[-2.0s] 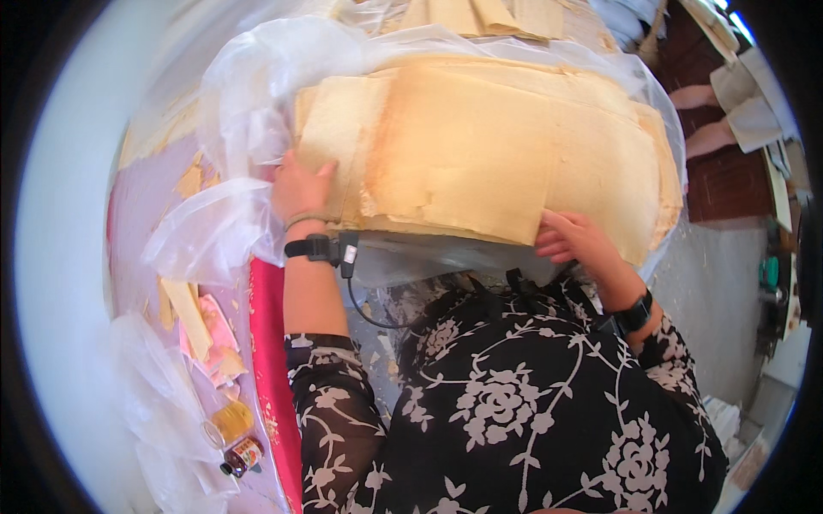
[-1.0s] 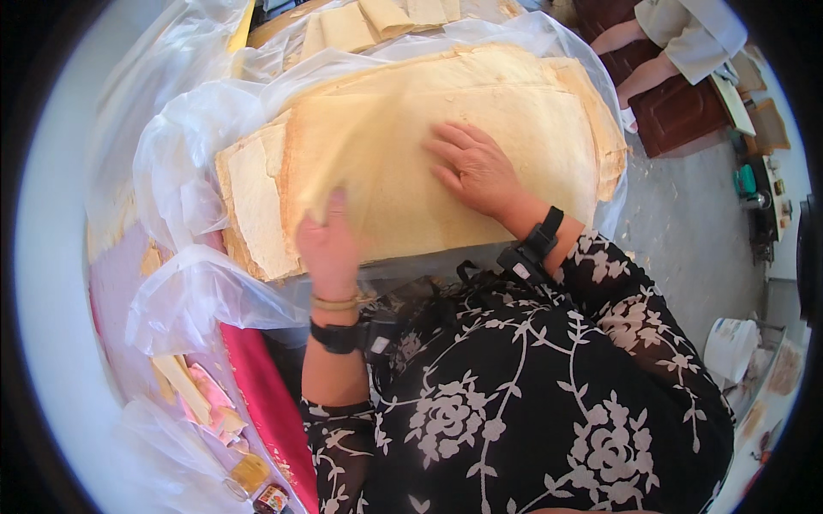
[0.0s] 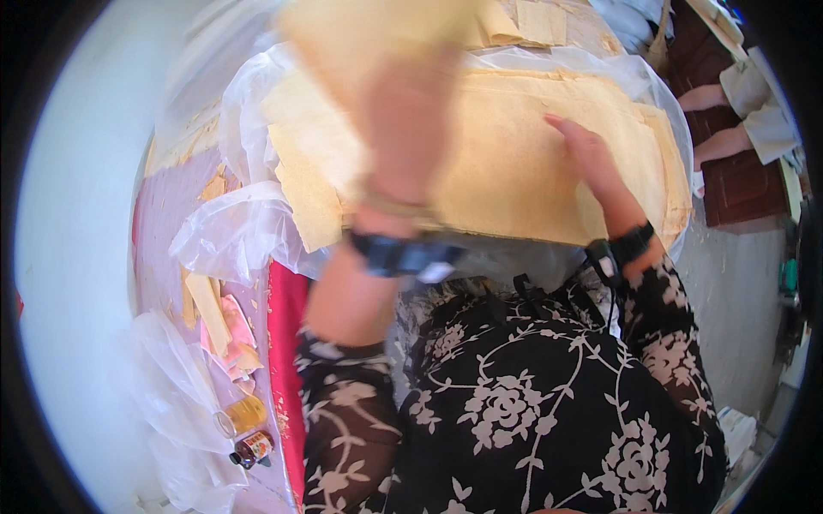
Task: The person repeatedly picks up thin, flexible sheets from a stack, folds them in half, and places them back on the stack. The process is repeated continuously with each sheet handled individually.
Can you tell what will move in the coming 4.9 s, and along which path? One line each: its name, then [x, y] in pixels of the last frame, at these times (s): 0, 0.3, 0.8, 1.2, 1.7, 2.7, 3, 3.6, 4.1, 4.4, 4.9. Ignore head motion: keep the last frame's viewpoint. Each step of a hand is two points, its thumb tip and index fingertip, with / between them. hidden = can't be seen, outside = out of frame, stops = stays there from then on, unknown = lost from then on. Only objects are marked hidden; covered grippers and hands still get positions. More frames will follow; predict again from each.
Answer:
thin yellow sheet with browned edge: [366, 64] [524, 135] [526, 142] [532, 146] [547, 163] [549, 194] [557, 174] [551, 156] [549, 176] [538, 162] [554, 165]
left hand: [436, 79]/[429, 55] [592, 207]/[593, 182] [432, 184]/[411, 188] [446, 180]/[438, 187] [508, 240]/[507, 264] [452, 196]/[490, 165] [501, 190]/[522, 169] [516, 159]/[498, 138] [508, 178]/[509, 166] [494, 158]/[477, 169] [563, 216]/[568, 158]
right hand: [564, 124]/[547, 112] [606, 152]/[597, 144] [600, 145]/[615, 104] [536, 200]/[541, 163] [549, 240]/[538, 207] [611, 241]/[606, 218] [623, 220]/[613, 204] [587, 211]/[591, 173] [627, 209]/[626, 200] [623, 166]/[620, 181] [621, 154]/[635, 149]

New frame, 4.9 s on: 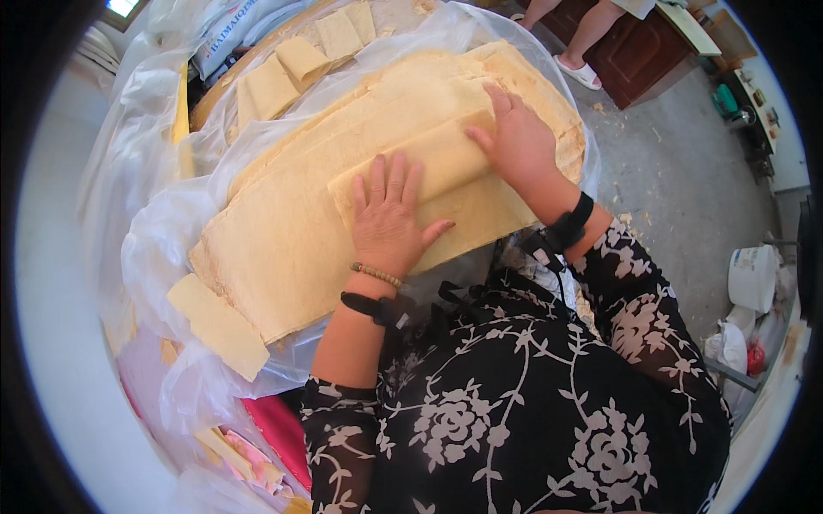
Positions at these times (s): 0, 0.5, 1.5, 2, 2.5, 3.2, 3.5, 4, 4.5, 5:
thin yellow sheet with browned edge: [422, 163] [408, 186] [240, 107] [245, 101] stops
thin yellow sheet with browned edge: [334, 218] [334, 218] [334, 218] [334, 218] [334, 218] [334, 218] [368, 204] [372, 167] [391, 143] [362, 154]
left hand: [443, 219]/[414, 163] [391, 219]/[385, 180] [245, 117]/[237, 109] [470, 256]/[465, 207] [462, 221]/[464, 200] [363, 192]/[347, 169] [444, 312]/[444, 292] [398, 231]/[386, 219] [409, 185]/[402, 174] [411, 187]/[398, 165]
right hand: [463, 123]/[480, 104] [438, 189]/[427, 143] [454, 214]/[447, 167] [571, 190]/[549, 199] [522, 225]/[516, 211] [420, 231]/[410, 198] [439, 243]/[423, 239] [360, 185]/[357, 169] [325, 165]/[351, 177] [343, 172]/[344, 192]

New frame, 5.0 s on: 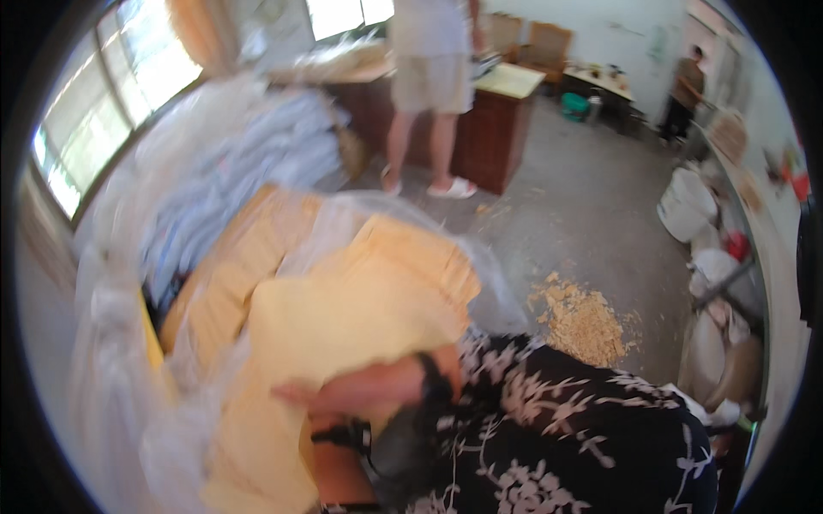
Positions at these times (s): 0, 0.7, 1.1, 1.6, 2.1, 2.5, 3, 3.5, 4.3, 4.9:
thin yellow sheet with browned edge: [309, 347] [279, 359] [274, 354] [247, 313] [332, 379] [338, 372] [353, 338] [357, 343] [317, 366] [318, 372]
torn pale yellow strip: [249, 509] [249, 509] [249, 509] [249, 509] [249, 509] [250, 509] [343, 373] [342, 371] hidden hidden
left hand: [351, 358]/[336, 346] [318, 387]/[301, 377] [311, 391]/[288, 382] [278, 402]/[255, 395] outside outside [312, 388]/[317, 380] [314, 390]/[318, 371] [306, 388]/[316, 373] [332, 395]/[311, 377]
right hand: [297, 364]/[305, 377] [274, 365]/[266, 357] [261, 319]/[252, 315] [302, 231]/[279, 224] [410, 311]/[408, 315] [416, 306]/[409, 317] [429, 307]/[424, 310] [426, 303]/[423, 299] [361, 407]/[325, 398] [349, 386]/[337, 369]

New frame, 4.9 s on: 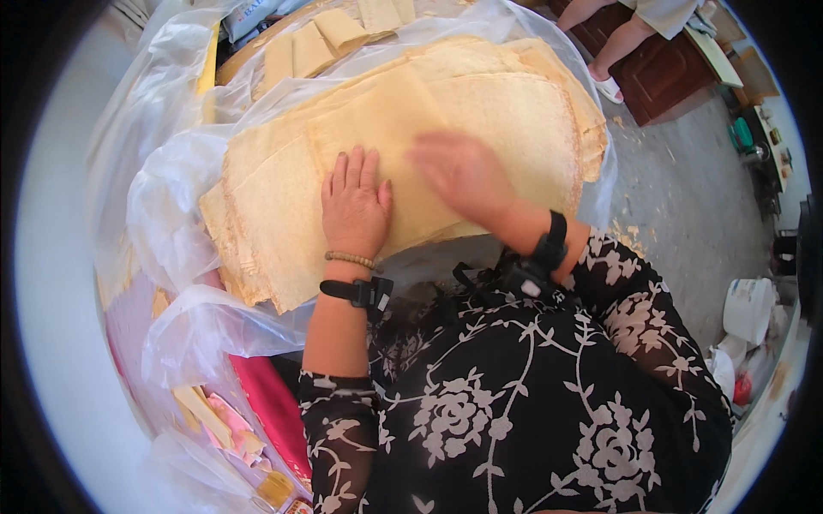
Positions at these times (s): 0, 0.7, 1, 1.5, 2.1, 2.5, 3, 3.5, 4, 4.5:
thin yellow sheet with browned edge: [386, 148] [359, 193] [354, 191] [362, 181] [394, 157] [386, 157] [388, 163] [407, 159] [454, 174] [439, 150]
left hand: [382, 182]/[371, 151] [289, 263]/[276, 265] [288, 297]/[295, 297] [290, 281]/[279, 259] [393, 178]/[364, 141] [366, 178]/[336, 156] [362, 229]/[367, 253] [411, 222]/[428, 234] [391, 261]/[400, 214] [362, 166]/[352, 181]
right hand: [413, 181]/[410, 155] [427, 101]/[436, 90] [404, 162]/[385, 130] [402, 166]/[390, 144] [415, 139]/[428, 140] [422, 167]/[400, 152] [422, 163]/[402, 153] [467, 212]/[432, 194] [515, 178]/[498, 175] [494, 138]/[511, 144]

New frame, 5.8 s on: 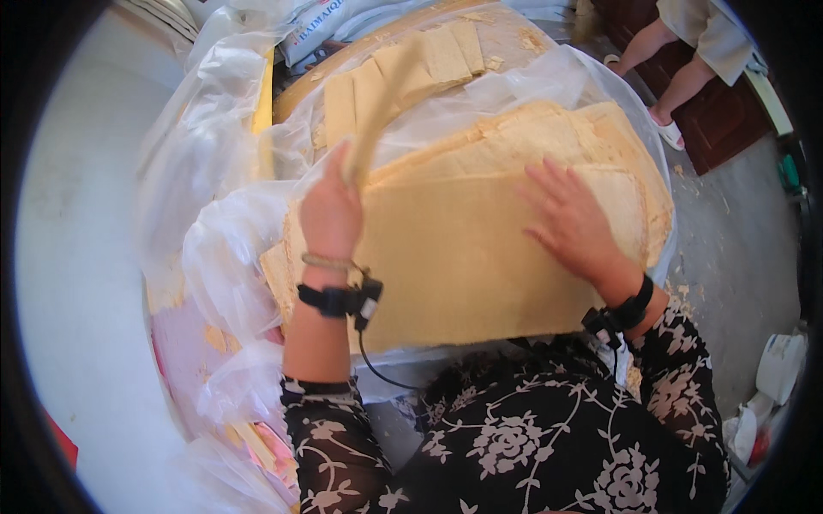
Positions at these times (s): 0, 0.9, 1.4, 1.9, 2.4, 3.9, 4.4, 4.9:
thin yellow sheet with browned edge: [382, 109] [364, 109] stops
left hand: [350, 183]/[344, 147] [393, 178]/[398, 159] [441, 342]/[444, 335] [424, 319]/[437, 321] [475, 286]/[486, 288] [406, 335]/[418, 327] [389, 349]/[399, 337] [438, 371]/[442, 369]
right hand: [533, 224]/[529, 181] [513, 237]/[510, 197] [548, 323]/[532, 321] [547, 296]/[550, 291] [545, 280]/[548, 274] [585, 299]/[589, 292] [598, 295]/[601, 290] [616, 311]/[603, 310]

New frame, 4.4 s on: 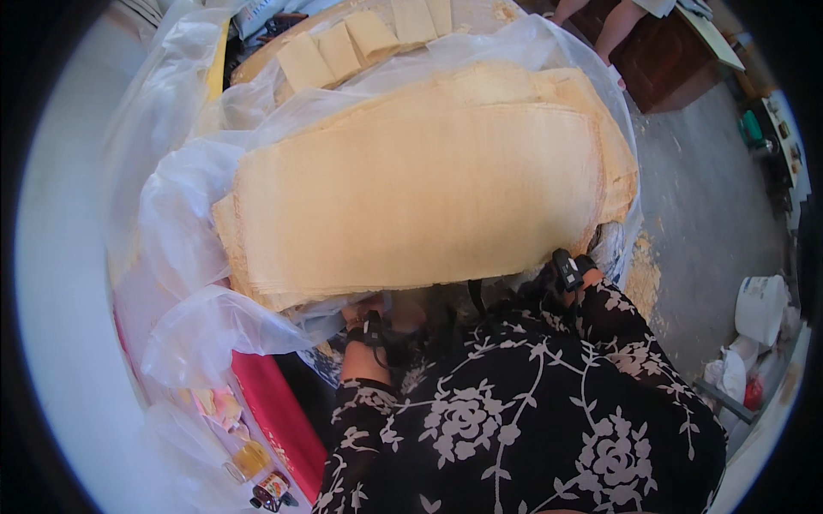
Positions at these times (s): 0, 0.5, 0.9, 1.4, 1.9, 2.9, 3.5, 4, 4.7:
thin yellow sheet with browned edge: [418, 199] [418, 199] [440, 193] [420, 161] [418, 171] [430, 150] [379, 161] [368, 138] [222, 186]
stack of thin yellow sheets: [422, 193] [422, 193] [441, 188] [423, 175] [426, 185] [440, 176] [424, 177] stops
left hand: [346, 304]/[354, 290] [397, 314]/[401, 313] [450, 285]/[460, 247] [416, 238]/[426, 211] [501, 197]/[513, 170] [529, 202]/[524, 176] [488, 147]/[477, 134] [421, 130]/[425, 127] [104, 251]/[109, 235]
right hand: [552, 221]/[555, 220] [572, 233]/[560, 237] [623, 244]/[588, 234] [585, 171]/[587, 157] [614, 170]/[601, 150] [609, 161]/[574, 132] [565, 176]/[546, 178] [482, 135]/[490, 100] [402, 194]/[409, 146]

